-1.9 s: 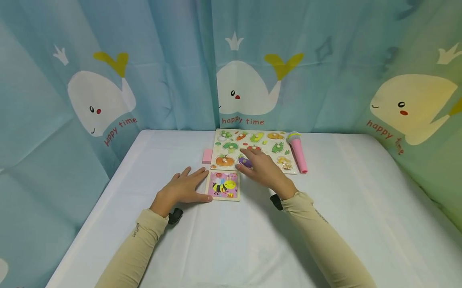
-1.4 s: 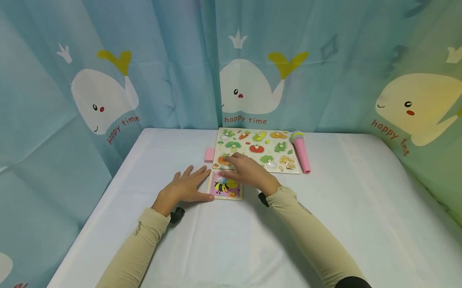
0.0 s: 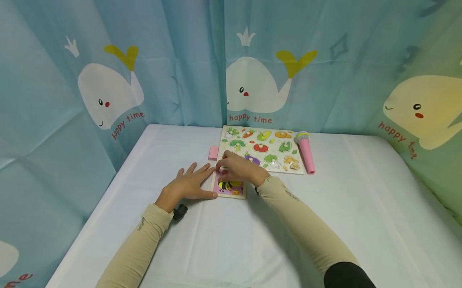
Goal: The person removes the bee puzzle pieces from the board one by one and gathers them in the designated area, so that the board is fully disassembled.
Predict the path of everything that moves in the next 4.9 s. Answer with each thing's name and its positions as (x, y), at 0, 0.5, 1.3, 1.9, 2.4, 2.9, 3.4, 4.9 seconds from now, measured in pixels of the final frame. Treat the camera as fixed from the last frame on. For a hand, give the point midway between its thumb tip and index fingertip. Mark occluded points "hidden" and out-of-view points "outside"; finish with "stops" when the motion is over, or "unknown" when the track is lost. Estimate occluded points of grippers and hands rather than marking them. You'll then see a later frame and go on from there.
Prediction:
pink jigsaw piece with red balloon: (222, 174) (222, 174) (222, 174) (221, 174) (221, 175) (221, 175) (220, 174) (237, 167)
right hand: (226, 176) (227, 176) (228, 177) (228, 176) (228, 174) (228, 173) (229, 174) (247, 165)

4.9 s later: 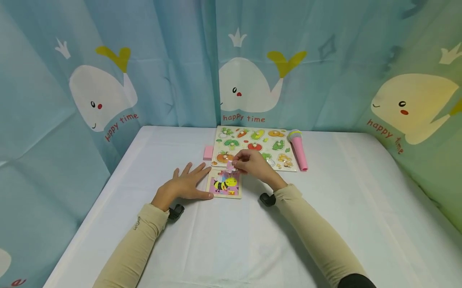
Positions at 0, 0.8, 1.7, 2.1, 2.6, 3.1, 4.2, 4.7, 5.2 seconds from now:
pink jigsaw piece with red balloon: (231, 166) (252, 163) (281, 157) (296, 151) (317, 148) (331, 155) (328, 167) stops
right hand: (242, 163) (263, 159) (293, 153) (310, 146) (331, 145) (341, 152) (343, 162) (339, 149) (323, 137)

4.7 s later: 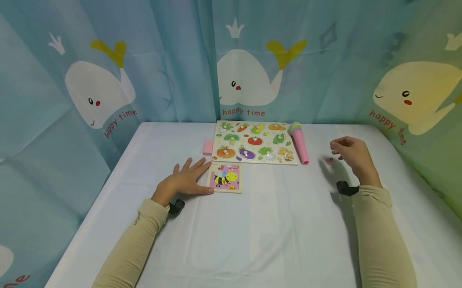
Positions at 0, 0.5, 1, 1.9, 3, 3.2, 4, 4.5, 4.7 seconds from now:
right hand: (340, 143) (324, 130) (292, 125) (250, 145) (231, 169) stops

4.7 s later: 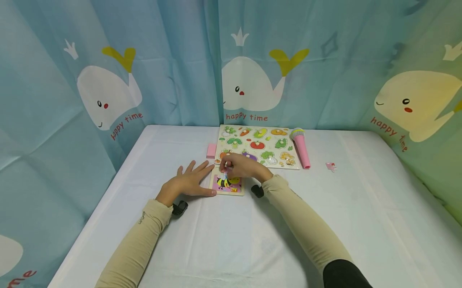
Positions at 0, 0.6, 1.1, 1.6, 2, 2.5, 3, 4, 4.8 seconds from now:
pink jigsaw piece with blue wing: (227, 172) (226, 171) (227, 170) (229, 167) (235, 163) (243, 160) (250, 158) (274, 146) (293, 145)
right hand: (233, 174) (236, 169) (237, 167) (243, 165) (248, 161) (255, 159) (262, 156) (287, 145) (307, 143)

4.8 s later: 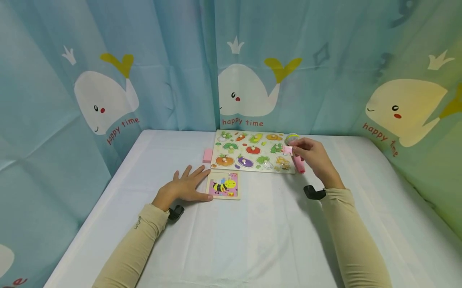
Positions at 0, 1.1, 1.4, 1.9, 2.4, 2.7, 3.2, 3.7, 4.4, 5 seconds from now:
pink jigsaw piece with blue wing: (288, 150) (314, 158) (321, 161) (332, 166) (340, 170) stops
right hand: (301, 147) (328, 153) (335, 157) (347, 162) (354, 167) (355, 167) unknown

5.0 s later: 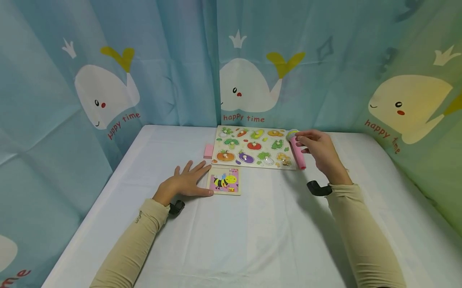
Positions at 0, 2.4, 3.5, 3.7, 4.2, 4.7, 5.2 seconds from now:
right hand: (306, 136) (239, 175) (240, 177) (240, 176) (242, 169) (244, 168) (249, 162)

